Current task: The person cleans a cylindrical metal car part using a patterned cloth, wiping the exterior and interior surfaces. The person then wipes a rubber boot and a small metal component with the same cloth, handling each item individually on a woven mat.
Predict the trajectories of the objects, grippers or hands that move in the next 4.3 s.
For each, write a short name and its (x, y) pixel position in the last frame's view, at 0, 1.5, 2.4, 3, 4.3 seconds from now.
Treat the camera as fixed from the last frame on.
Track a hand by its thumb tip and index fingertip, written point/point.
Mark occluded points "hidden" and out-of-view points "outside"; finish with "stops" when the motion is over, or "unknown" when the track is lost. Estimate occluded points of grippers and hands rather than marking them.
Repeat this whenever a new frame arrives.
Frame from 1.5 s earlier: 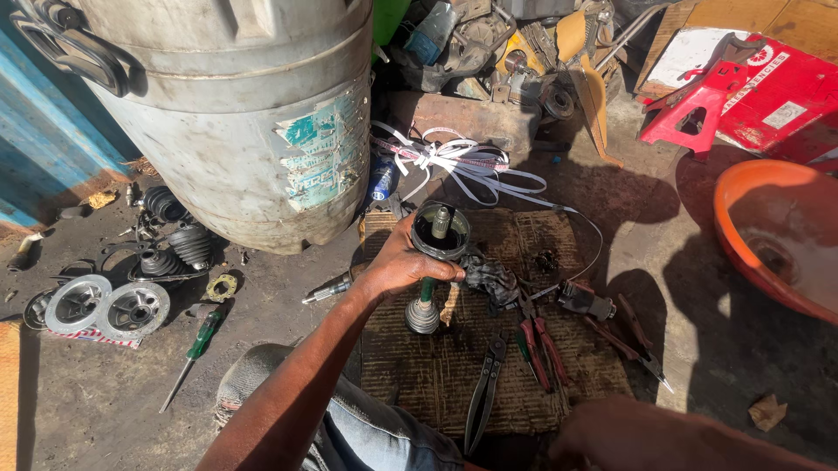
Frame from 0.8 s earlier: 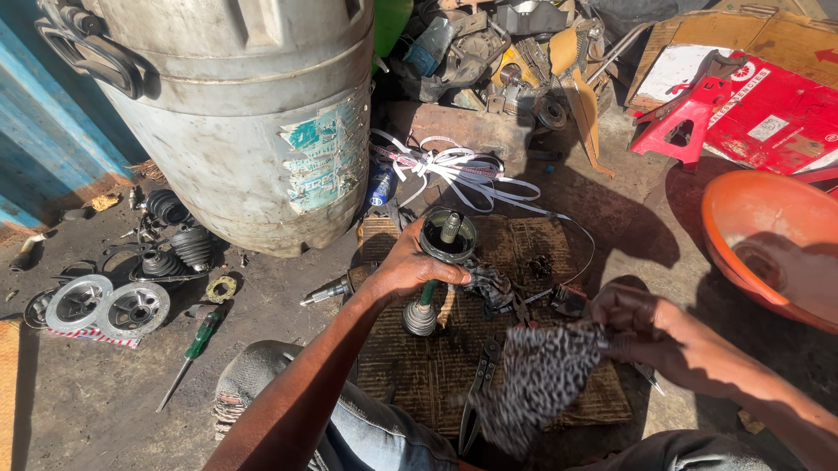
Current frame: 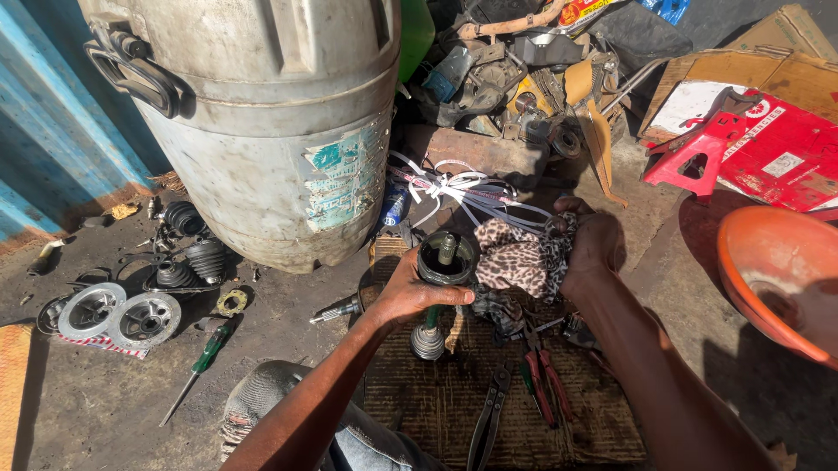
green axle shaft with rubber boots: (439, 290) (440, 285) (458, 274) (446, 269) (433, 271)
leopard-print cloth: (524, 256) (516, 255) (488, 263) (490, 252) (497, 282)
left hand: (469, 299)/(465, 267) (468, 293)/(445, 219) (470, 274)/(441, 227) (455, 268)/(445, 217) (465, 259)/(432, 218)
right hand: (576, 211)/(562, 204) (513, 258)/(508, 233) (527, 200)/(482, 215) (513, 199)/(499, 201) (495, 257)/(495, 240)

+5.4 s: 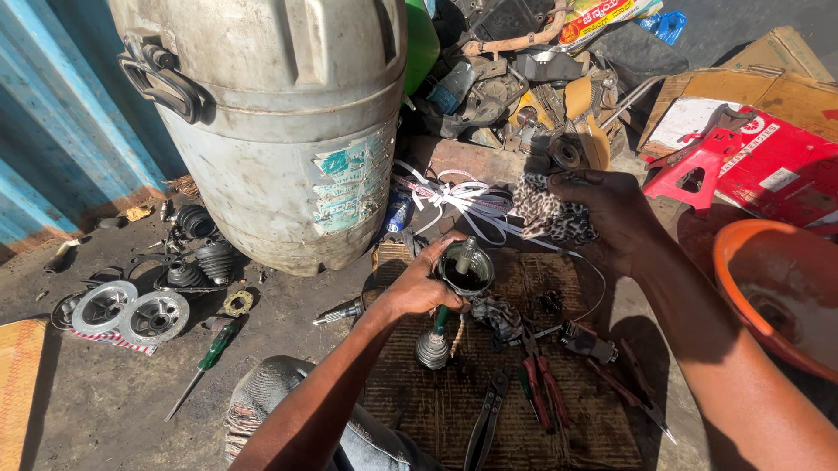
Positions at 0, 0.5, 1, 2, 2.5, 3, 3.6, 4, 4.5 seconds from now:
green axle shaft with rubber boots: (452, 297) (449, 307) (440, 285) (440, 293) (438, 290) (431, 290) (443, 291) (453, 293) (455, 284)
leopard-print cloth: (553, 212) (551, 312) (568, 312) (583, 403) (569, 330) stops
left hand: (467, 303)/(468, 238) (453, 325)/(468, 255) (459, 289)/(456, 238) (461, 303)/(469, 254) (444, 307)/(463, 260) (443, 303)/(461, 268) (459, 290)/(471, 261) (480, 295)/(484, 263) (475, 282)/(467, 248)
right hand: (554, 187)/(546, 184) (545, 265)/(541, 274) (579, 298)/(572, 292) (589, 395)/(574, 366) (517, 287)/(461, 252) (492, 242)/(446, 263) (515, 289)/(465, 269) (496, 336)/(485, 278) (486, 324)/(488, 269)

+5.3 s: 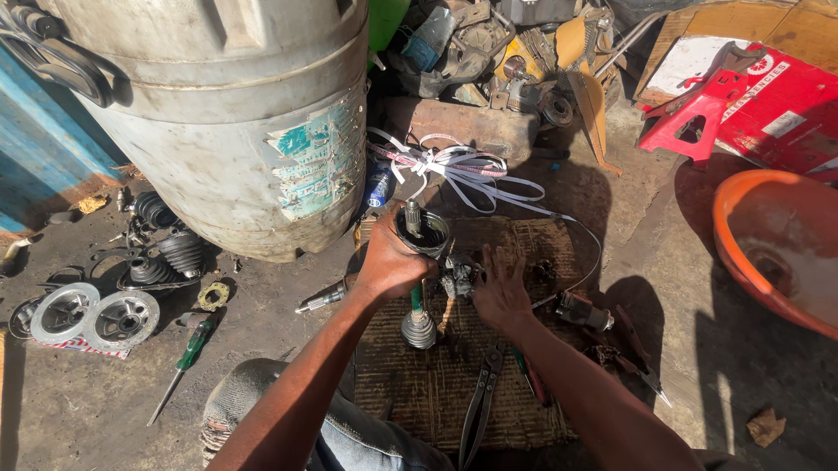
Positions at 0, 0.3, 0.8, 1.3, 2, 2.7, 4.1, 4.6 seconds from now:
green axle shaft with rubber boots: (418, 268) (420, 268) (413, 274) (420, 278) (413, 289) (423, 284) (441, 274) (465, 269)
greasy grey rag: (461, 276) (461, 279) (463, 283) (475, 293) (470, 312) stops
left hand: (435, 263)/(424, 223) (436, 265)/(427, 225) (430, 270)/(421, 238) (441, 277)/(431, 241) (452, 287)/(421, 230) (450, 293)/(454, 249) (492, 268)/(456, 227) (500, 258)/(469, 226)
right hand: (474, 296)/(483, 279) (478, 302)/(486, 308) (475, 310)/(481, 317) (499, 322)/(513, 309) (497, 288)/(497, 257) (494, 278)/(458, 237) (482, 279)/(479, 252) (498, 274)/(497, 245)

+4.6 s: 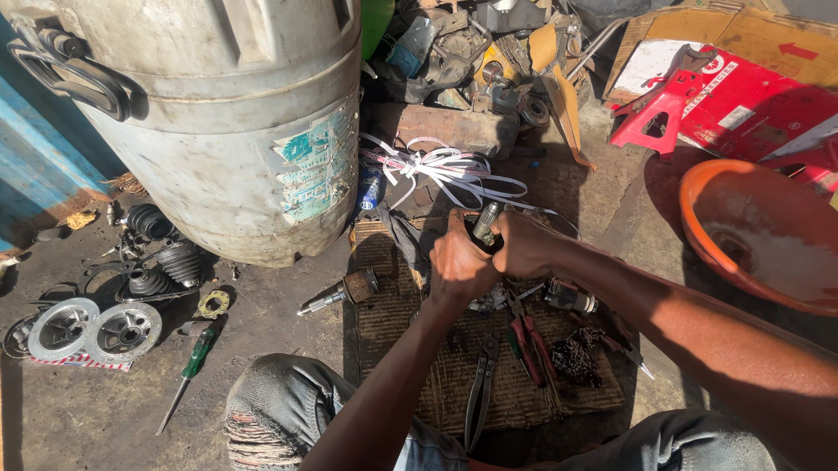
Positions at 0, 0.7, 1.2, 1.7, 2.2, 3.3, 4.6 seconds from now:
green axle shaft with rubber boots: (471, 259) (422, 264) (431, 257) (431, 258) (434, 264) (435, 280) (445, 238)
greasy grey rag: (490, 300) (490, 300) (471, 262) (465, 267) hidden (487, 289) hidden
left hand: (505, 245)/(473, 218) (448, 249)/(423, 212) (456, 249)/(428, 210) (457, 249)/(427, 210) (463, 261)/(435, 221) (451, 273)/(452, 248) (475, 237)/(446, 215)
right hand: (502, 262)/(498, 236) (509, 284)/(506, 235) (458, 282)/(472, 260) (465, 280)/(469, 281) (457, 291)/(455, 273) (505, 238)/(458, 241) (445, 277)/(440, 246)

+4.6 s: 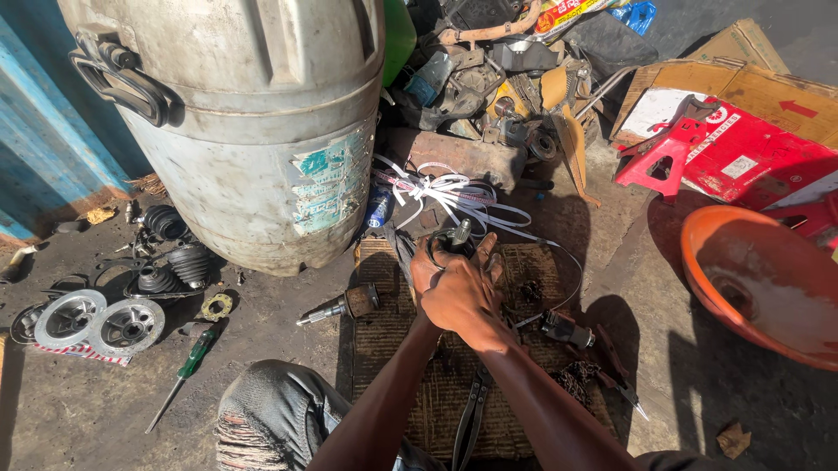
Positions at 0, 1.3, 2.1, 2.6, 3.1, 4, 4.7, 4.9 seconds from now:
green axle shaft with rubber boots: (448, 262) (411, 291) (428, 305) (432, 288) (439, 299) (430, 283) (425, 272) (427, 274)
greasy grey rag: hidden (469, 303) (478, 315) (485, 314) (485, 314) (492, 306) (494, 289) (494, 289)
left hand: (476, 262)/(450, 240) (409, 303)/(414, 268) (428, 328)/(433, 263) (470, 276)/(446, 247) (469, 292)/(460, 251) (447, 281)/(434, 244) (443, 274)/(431, 234) (444, 276)/(432, 237)
right hand: (445, 299)/(442, 269) (489, 336)/(485, 316) (501, 331)/(501, 324) (514, 268)/(489, 239) (507, 251)/(463, 257) (512, 335)/(512, 302) (504, 306)/(500, 304) (495, 303)/(494, 302)

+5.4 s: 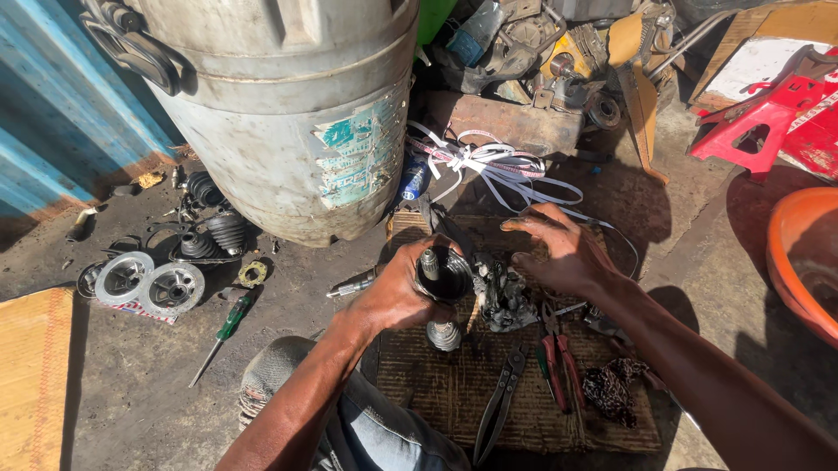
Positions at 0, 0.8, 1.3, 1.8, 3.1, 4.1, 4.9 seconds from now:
green axle shaft with rubber boots: (443, 292) (486, 298) (487, 290) (473, 292) (485, 272) (506, 268) (423, 261)
left hand: (451, 318)/(462, 268) (494, 333)/(516, 286) (500, 315)/(523, 277) (507, 298)/(506, 235) (514, 287)/(525, 255) (540, 272)/(513, 236) (442, 256)/(433, 223)
right hand: (516, 264)/(507, 227) (535, 280)/(525, 280) (573, 293)/(521, 285) (528, 282)/(513, 277) (545, 300)/(512, 259) (521, 323)/(524, 262) (530, 316)/(515, 285)

